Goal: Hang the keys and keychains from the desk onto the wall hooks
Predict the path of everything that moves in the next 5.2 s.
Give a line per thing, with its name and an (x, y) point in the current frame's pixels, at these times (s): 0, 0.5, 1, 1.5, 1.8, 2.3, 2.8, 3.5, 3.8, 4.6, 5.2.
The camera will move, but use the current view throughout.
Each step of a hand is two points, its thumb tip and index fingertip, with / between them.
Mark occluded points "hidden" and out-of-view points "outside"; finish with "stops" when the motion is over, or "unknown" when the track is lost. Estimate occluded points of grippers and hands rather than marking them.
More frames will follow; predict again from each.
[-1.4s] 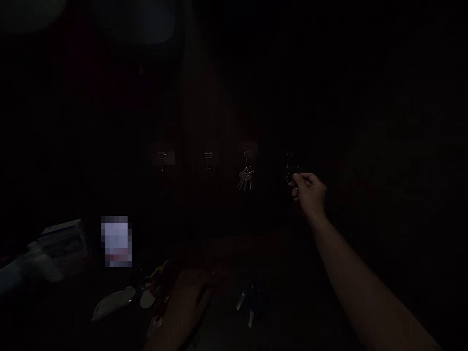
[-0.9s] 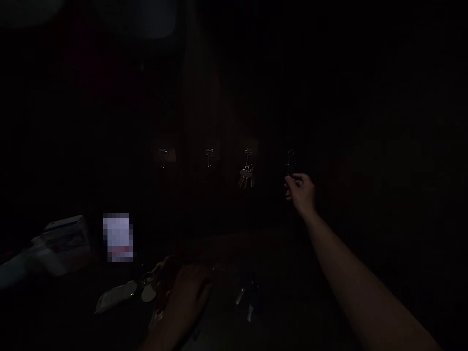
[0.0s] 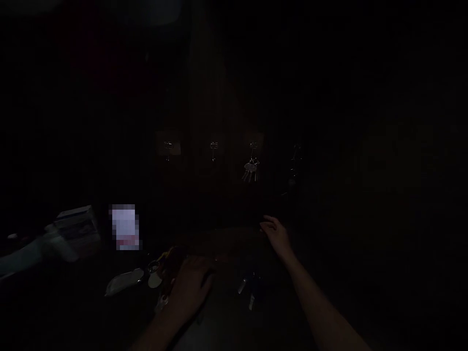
keychain with red tag: (223, 260) (223, 260) (223, 260) (216, 262) (214, 259) (211, 258) (214, 255) (256, 221) (278, 203) (291, 188) (290, 190)
left hand: (210, 276)/(219, 271) (210, 276)/(219, 271) (210, 275)/(219, 265) (214, 270)/(215, 264) (208, 266)/(211, 260) (203, 259)/(205, 256) (199, 255)/(201, 249) (194, 258)/(199, 252) (197, 259)/(201, 253) (199, 262)/(203, 256) (199, 262)/(204, 256)
right hand: (262, 223)/(262, 218) (244, 240)/(240, 237) (234, 247)/(231, 248) (212, 256)/(216, 256) (217, 254)/(215, 251) (215, 256)/(214, 259) (224, 244)/(224, 247) (262, 205)/(262, 206) (287, 180)/(288, 182) (298, 167)/(300, 169) (295, 180)/(295, 173)

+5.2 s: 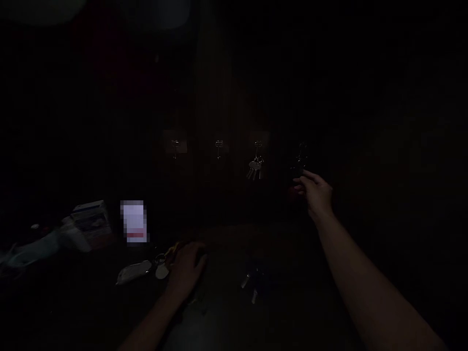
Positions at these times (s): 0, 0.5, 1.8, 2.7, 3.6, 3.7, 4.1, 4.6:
keys with blue fob: (254, 280) (254, 280) (226, 262) (220, 260) (222, 259) (228, 256) (249, 239) (274, 223)
left hand: (204, 256)/(208, 251) (203, 257)/(208, 251) (226, 281)/(227, 260) (214, 257)/(216, 253) (203, 245)/(211, 253) (205, 247)/(213, 254) (209, 250)/(215, 264) (211, 256)/(217, 263)
right hand: (300, 178)/(301, 172) (272, 214)/(270, 211) (227, 252)/(230, 253) (226, 258)/(221, 251) (227, 246)/(228, 252) (231, 243)/(232, 249) (253, 226)/(254, 231) (274, 210)/(274, 214)

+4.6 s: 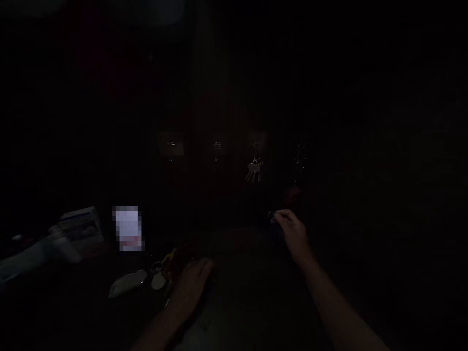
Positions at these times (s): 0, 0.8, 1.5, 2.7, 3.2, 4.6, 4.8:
keys with blue fob: (276, 227) (309, 189) (305, 175) (299, 169) stops
left hand: (210, 263)/(216, 270) (211, 263)/(217, 270) (211, 266)/(218, 271) (212, 266)/(216, 273) (211, 266)/(216, 272) (178, 255)/(187, 251) (183, 259)/(189, 253)
right hand: (274, 214)/(274, 217) (311, 174)/(310, 177) (307, 162)/(307, 165) (304, 185)/(303, 183) (253, 217)/(252, 215) (203, 282)/(193, 271) (200, 284)/(193, 273)

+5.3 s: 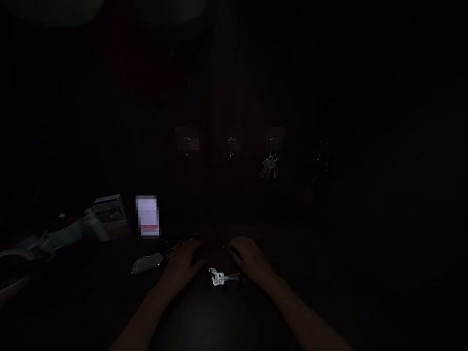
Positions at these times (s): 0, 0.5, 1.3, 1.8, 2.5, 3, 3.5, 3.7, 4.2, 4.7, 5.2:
dark strap keychain: hidden hidden hidden (214, 255) (204, 249) (229, 186) (230, 178) (230, 179) (229, 171) stops
red beaded tassel charm: (229, 251) (249, 238) (265, 246) stops
left hand: (202, 260)/(207, 242) (194, 261)/(210, 253) (210, 262)/(214, 259) (214, 258)/(215, 247) (208, 233)/(206, 236) (234, 172)/(229, 172) (236, 165)/(232, 169) (235, 170)/(232, 175) (225, 193)/(225, 192) (218, 241)/(221, 239) (213, 271)/(215, 267)
right hand: (232, 252)/(227, 250) (252, 240)/(244, 238) (222, 264)/(213, 258) (224, 247)/(220, 242) (241, 237)/(234, 235) (241, 245)/(233, 245) stops

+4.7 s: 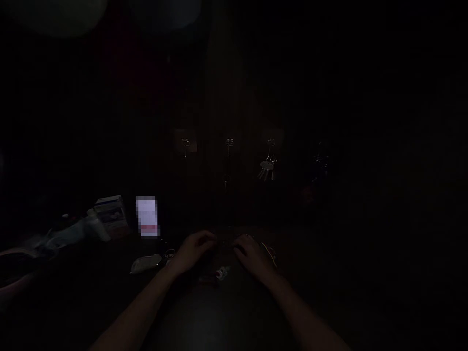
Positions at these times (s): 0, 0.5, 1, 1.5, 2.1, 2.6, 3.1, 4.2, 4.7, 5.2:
red cord keychain with metal tip: hidden hidden (215, 258) (212, 254) (207, 244) (202, 240) (219, 210) (227, 172) stops
silver keys on red cord: (222, 273) (222, 273) (222, 273) (217, 273) (200, 274) (197, 272) stops
left hand: (215, 242)/(218, 240) (210, 272)/(212, 268) (208, 266)/(210, 271) (209, 251)/(211, 250) (203, 239)/(201, 225) (198, 232)/(194, 224) (218, 201)/(217, 196) (228, 169)/(229, 158) (216, 202)/(216, 193) (189, 228)/(194, 223)
right hand: (235, 248)/(230, 247) (235, 248)/(230, 248) (228, 253)/(224, 253) (218, 267)/(215, 269) (219, 265)/(216, 269) (218, 266)/(216, 268) (224, 262)/(222, 265) (228, 257)/(225, 262) stops

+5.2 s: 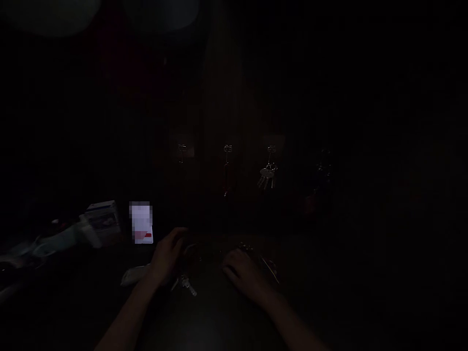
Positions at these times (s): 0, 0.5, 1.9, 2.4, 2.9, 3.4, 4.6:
silver keys on red cord: (186, 284) (189, 284) (228, 268) (220, 269) (210, 270) (204, 265) (220, 190)
left hand: (184, 237)/(189, 231) (194, 252)/(195, 249) (217, 266)/(219, 266) (215, 262)/(217, 263) (209, 260)/(210, 259) (204, 253)/(204, 252) (204, 254)/(206, 252)
right hand: (224, 269)/(222, 271) (227, 265)/(221, 264) (227, 255)/(221, 251) (214, 272)/(210, 257) (213, 264)/(212, 265) (211, 266)/(209, 265) (226, 175)/(227, 180)

